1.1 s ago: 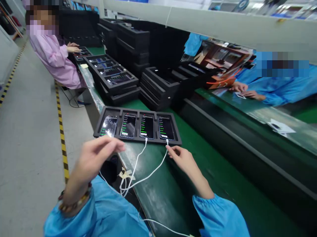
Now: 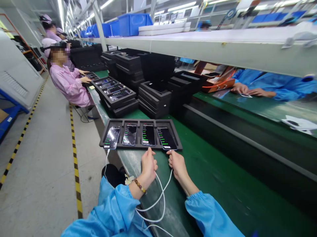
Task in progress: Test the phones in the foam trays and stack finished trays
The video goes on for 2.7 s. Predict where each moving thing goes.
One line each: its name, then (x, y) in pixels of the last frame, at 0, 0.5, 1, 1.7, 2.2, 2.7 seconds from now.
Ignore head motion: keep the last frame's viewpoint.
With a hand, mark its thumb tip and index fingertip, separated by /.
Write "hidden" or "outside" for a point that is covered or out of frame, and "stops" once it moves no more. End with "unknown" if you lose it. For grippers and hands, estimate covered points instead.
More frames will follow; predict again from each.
bunch of white charging cables: (158, 197) (119, 207) (120, 203) (135, 213) (174, 223) (171, 224)
left hand: (152, 143)/(153, 154) (96, 151)/(101, 148) (108, 151)/(110, 149) (144, 160)/(139, 165) (191, 182)/(190, 169) (105, 136)/(106, 135)
right hand: (167, 147)/(168, 154) (174, 167)/(174, 177) (188, 184)/(190, 195) (186, 190)/(185, 198) (209, 194)/(202, 196) (173, 135)/(174, 138)

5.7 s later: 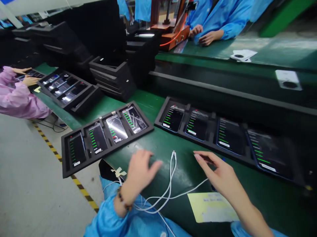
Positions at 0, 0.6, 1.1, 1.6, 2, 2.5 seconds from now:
bunch of white charging cables: (164, 194) (174, 201) (108, 186) (72, 216) (75, 214) (107, 194)
single white cable: (191, 190) (197, 181) (151, 191) stops
left hand: (157, 163)/(153, 156) (198, 168)/(190, 169) (97, 150)/(100, 151) (26, 190)/(34, 191) (24, 214)/(29, 222) unknown
right hand: (196, 157)/(193, 156) (203, 177)/(203, 183) (180, 181)/(174, 179) (132, 198)/(132, 198) (113, 214)/(114, 218) (77, 222)/(75, 218)

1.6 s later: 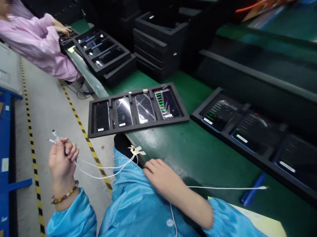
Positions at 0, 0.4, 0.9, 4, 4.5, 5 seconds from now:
bunch of white charging cables: (94, 169) (93, 167) (122, 163) (106, 159) (107, 162) (107, 165)
left hand: (63, 136)/(68, 139) (57, 153)/(60, 160) unknown
right hand: (146, 175)/(145, 175) (124, 180)/(123, 183) (96, 175)/(94, 171) (133, 110)/(144, 91) (117, 116)/(119, 103) (119, 113)/(122, 106)

